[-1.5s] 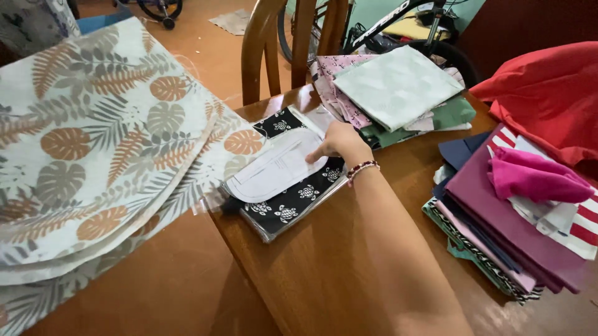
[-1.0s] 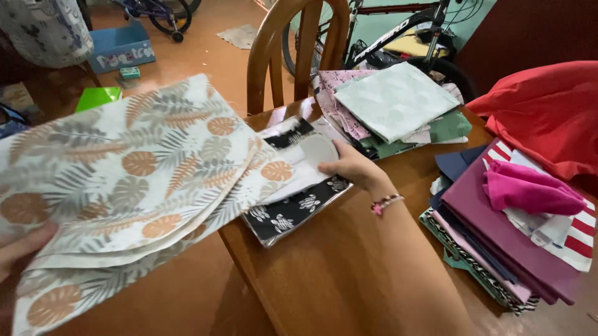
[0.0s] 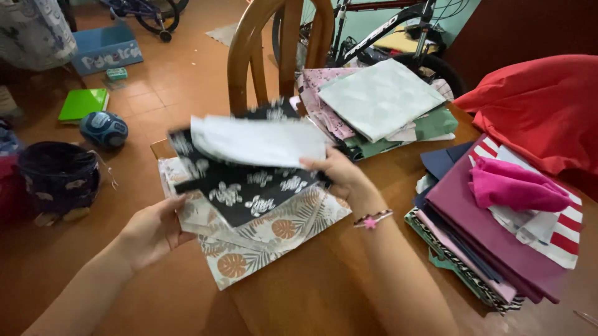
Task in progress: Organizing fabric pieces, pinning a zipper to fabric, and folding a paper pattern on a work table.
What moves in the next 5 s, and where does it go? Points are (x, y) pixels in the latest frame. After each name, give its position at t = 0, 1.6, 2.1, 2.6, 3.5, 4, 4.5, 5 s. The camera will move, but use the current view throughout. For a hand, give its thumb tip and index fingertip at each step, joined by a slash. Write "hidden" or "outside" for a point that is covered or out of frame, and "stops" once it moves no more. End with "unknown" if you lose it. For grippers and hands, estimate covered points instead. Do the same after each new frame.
leaf-print fabric pieces: (252, 233) (305, 166) hidden hidden hidden hidden hidden hidden
black turtle-print fabric with white cutouts: (250, 163) (281, 160) hidden hidden hidden hidden hidden hidden
left hand: (184, 194)/(202, 196) (268, 207)/(287, 194) unknown
right hand: (298, 163)/(306, 151) outside unknown

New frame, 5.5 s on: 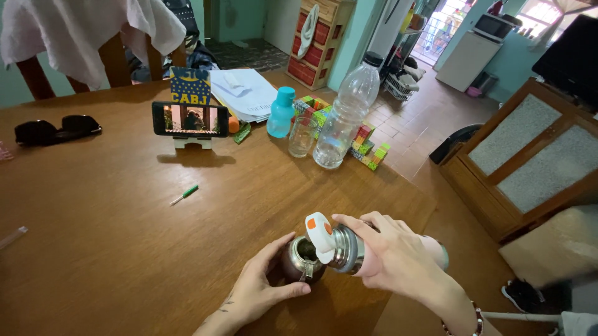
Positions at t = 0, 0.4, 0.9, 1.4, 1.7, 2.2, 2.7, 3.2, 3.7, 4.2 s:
pink thermos: (378, 254) (383, 251) (382, 248) (384, 246) (385, 247) (384, 246) (360, 242) (379, 176) (371, 169) (368, 171)
left hand: (309, 290)/(295, 234) (310, 295)/(296, 235) (310, 296)/(297, 235) (310, 296)/(297, 236) (310, 296)/(297, 235) (310, 295)/(297, 236) (311, 301)/(292, 231) (310, 293)/(296, 231) (311, 292)/(296, 229) (317, 301)/(306, 238)
right hand: (366, 279)/(337, 217) (369, 280)/(338, 219) (370, 278)/(336, 218) (373, 279)/(338, 217) (377, 276)/(339, 216) (376, 278)/(339, 215) (354, 273)/(342, 207) (359, 174)/(399, 139) (356, 164)/(392, 138) (376, 143)/(397, 118)

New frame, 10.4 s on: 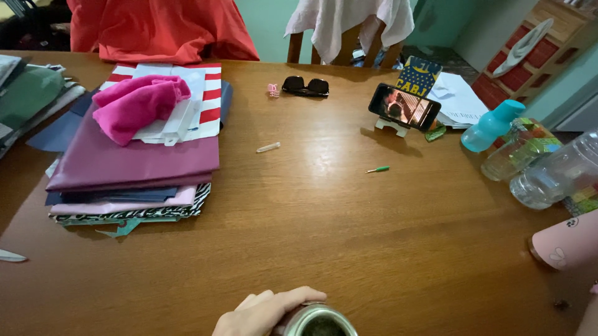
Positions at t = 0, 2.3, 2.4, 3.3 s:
mate gourd with metal straw: (318, 327) hidden hidden (325, 266)

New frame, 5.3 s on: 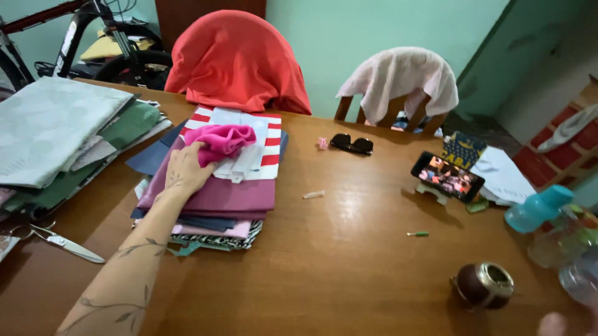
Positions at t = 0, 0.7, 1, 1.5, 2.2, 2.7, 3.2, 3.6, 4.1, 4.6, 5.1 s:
hot pink cloth: (221, 141) (200, 144) (239, 157) (250, 165) (254, 166) (273, 164) (349, 164) stops
long translucent plastic case: (243, 164) (243, 164) (243, 164) (243, 164) (243, 164) (243, 164) (243, 164) (240, 151) (303, 150) (303, 153) (303, 156)
blue cat-print fabric: (245, 131) (245, 131) (245, 131) (245, 131) (245, 131) (245, 131) (245, 131) (231, 136) (212, 134) (210, 132) (194, 130)
left hand: (217, 162)/(207, 145) (179, 113)/(182, 107) (202, 119)/(217, 124) (212, 129)/(219, 134) (200, 140)/(203, 138) (264, 152)/(268, 135) (219, 170)/(216, 153) (219, 169)/(216, 162) (172, 144)/(177, 147) (165, 146)/(167, 146) (157, 147)/(162, 146)
right hand: (573, 306)/(558, 305) (253, 145)/(247, 147) (233, 181)/(239, 161) (268, 175)/(272, 163) (298, 151)/(305, 137) (281, 167)/(268, 136) (316, 170)/(327, 153) (217, 186)/(223, 162) (303, 161)/(301, 153) (299, 166)/(301, 158) (228, 179)/(225, 168)

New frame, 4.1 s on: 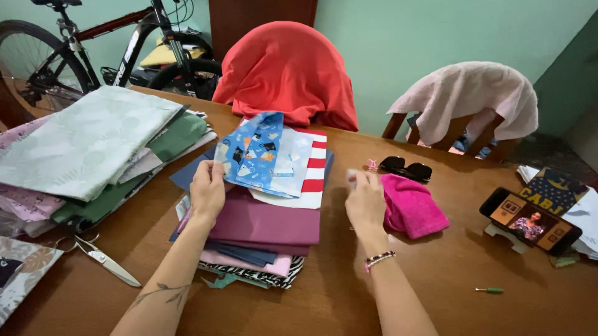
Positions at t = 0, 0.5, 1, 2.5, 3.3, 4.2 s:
long translucent plastic case: (353, 179) (355, 184) (362, 197) stops
blue cat-print fabric: (257, 154) (255, 153) (241, 152) (262, 168) (273, 180) (253, 175)
red and white striped fabric: (310, 171) (310, 171) (310, 171) (227, 162) (225, 168) (216, 167)
folded plum fabric: (262, 222) (262, 222) (262, 222) (271, 183) (268, 202) (237, 180)
folded navy fabric: (243, 254) (243, 254) (243, 254) (243, 254) (299, 165) (276, 171)
left hand: (217, 164)/(221, 167) (210, 167)/(212, 165) (202, 167)/(207, 166) (269, 191)/(273, 178) (249, 215)/(255, 178) (242, 194)/(236, 173)
right hand: (352, 190)/(351, 182) (347, 196)/(350, 187) (271, 209)/(269, 196) (308, 168)/(318, 145) (302, 168)/(292, 169) (283, 176)/(270, 186)

